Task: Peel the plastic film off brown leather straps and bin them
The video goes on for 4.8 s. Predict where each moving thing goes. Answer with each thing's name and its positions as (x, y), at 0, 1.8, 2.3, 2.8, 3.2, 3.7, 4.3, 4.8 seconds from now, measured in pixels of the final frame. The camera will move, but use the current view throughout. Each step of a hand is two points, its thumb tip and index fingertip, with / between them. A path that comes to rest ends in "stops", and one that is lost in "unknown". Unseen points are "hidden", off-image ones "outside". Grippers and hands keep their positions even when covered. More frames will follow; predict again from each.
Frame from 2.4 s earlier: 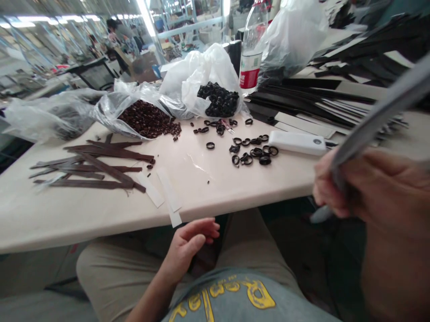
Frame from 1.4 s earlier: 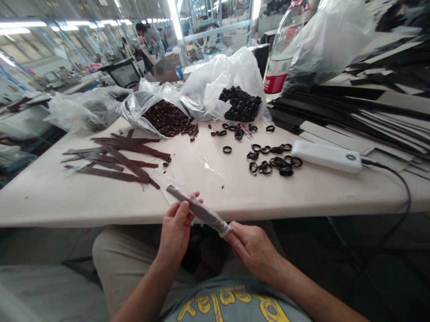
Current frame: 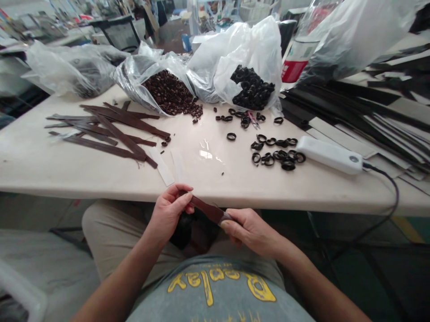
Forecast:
brown leather strap with plastic sleeve: (212, 212) (206, 216) (208, 209) (231, 210) (239, 204) (232, 192) (230, 196) (226, 202)
small brown leather loop: (167, 140) (167, 140) (167, 140) (168, 142) (169, 137) (192, 177) (207, 184) (202, 189)
left hand: (192, 194)/(191, 190) (199, 211)/(205, 208) (206, 214)/(208, 209) (165, 145)/(170, 144) (170, 142)/(171, 138) (198, 180)/(192, 181) (212, 189)/(207, 189) (213, 194)/(203, 191)

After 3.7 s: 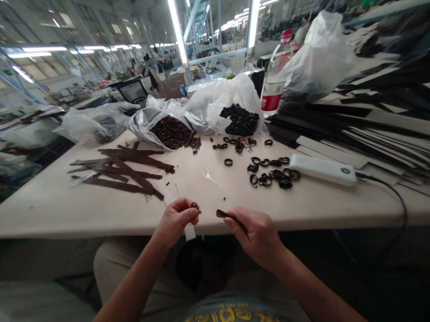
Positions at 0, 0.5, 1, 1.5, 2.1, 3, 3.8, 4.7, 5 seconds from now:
brown leather strap with plastic sleeve: (232, 218) (231, 222) (228, 229) (233, 250) (248, 264) (240, 283) (228, 282) (187, 308) (188, 306)
small brown leather loop: (195, 207) (209, 212) (205, 218) (219, 274) outside (188, 299) (169, 285) hidden hidden
left hand: (199, 209)/(194, 210) (213, 217)/(210, 217) (215, 222)/(206, 219) (220, 272)/(219, 276) (236, 317)/(237, 318) (201, 284)/(187, 298) (191, 279)/(172, 283) unknown
right hand: (228, 219)/(225, 222) (227, 223)/(226, 227) (228, 231)/(225, 231) (237, 239)/(235, 242) (242, 240)/(242, 241) (266, 270)/(266, 269) (255, 269)/(244, 265) (284, 262)/(285, 265) (287, 270)/(285, 268)

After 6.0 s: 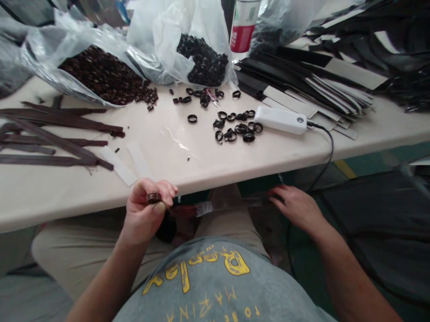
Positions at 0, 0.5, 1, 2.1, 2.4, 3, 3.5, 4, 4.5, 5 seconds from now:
brown leather strap with plastic sleeve: (205, 208) (184, 218) (189, 208) (188, 214) (193, 209) (191, 217) (186, 217) (185, 215) (183, 217) (186, 219)
small brown leather loop: (154, 198) (168, 209) (174, 198) (179, 203) (182, 205) (189, 213) (182, 213) (188, 216) (190, 218) hidden
left hand: (169, 206)/(156, 203) (178, 214)/(168, 212) (180, 202)/(175, 202) (183, 208)/(177, 208) (181, 204)/(180, 210) (188, 213)/(189, 208) (181, 213)/(179, 209) (187, 219)/(186, 214) (189, 222)/(188, 216) (183, 219)/(181, 211)
right hand: (265, 197)/(262, 198) (194, 223)/(193, 222) (197, 206)/(202, 209) (188, 220)/(197, 223) (191, 212)/(197, 218) (188, 220)/(190, 232) (189, 219)/(192, 225) (185, 224)/(191, 228) (186, 228)/(194, 227) (193, 230)/(201, 228)

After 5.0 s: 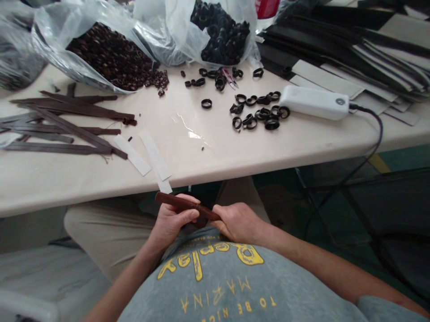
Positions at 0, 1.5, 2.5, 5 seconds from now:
brown leather strap with plastic sleeve: (202, 211) (198, 211) (153, 214) hidden
left hand: (199, 212)/(196, 203) (198, 217)/(196, 205) (117, 215)/(118, 200) (52, 197)/(58, 184)
right hand: (208, 222)/(216, 220) (212, 215)/(213, 219) (216, 215)/(228, 224) unknown

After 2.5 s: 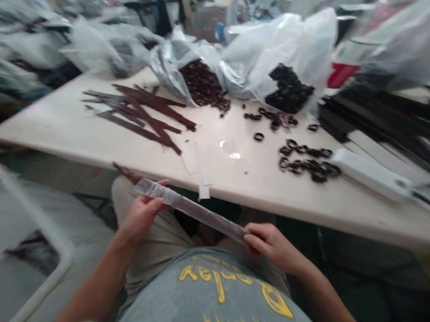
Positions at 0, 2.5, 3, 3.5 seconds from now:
left hand: (169, 197)/(169, 184) (135, 163)/(139, 155) (178, 147)/(180, 140) (183, 146)/(184, 138)

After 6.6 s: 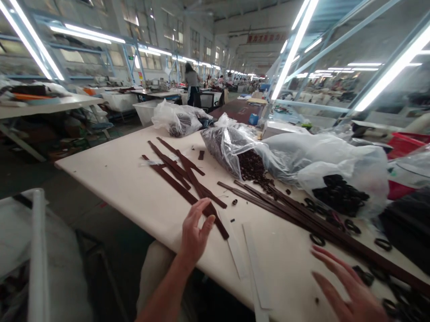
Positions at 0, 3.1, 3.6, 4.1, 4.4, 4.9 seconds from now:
clear plastic film scrap: (149, 163) (165, 164) (267, 190) (301, 213) (273, 229) (273, 229)
left hand: (210, 215)/(208, 202) (191, 161)/(188, 158) (269, 178)/(268, 178) (330, 215)/(333, 210) (292, 249)/(286, 223) (267, 258)/(265, 228)

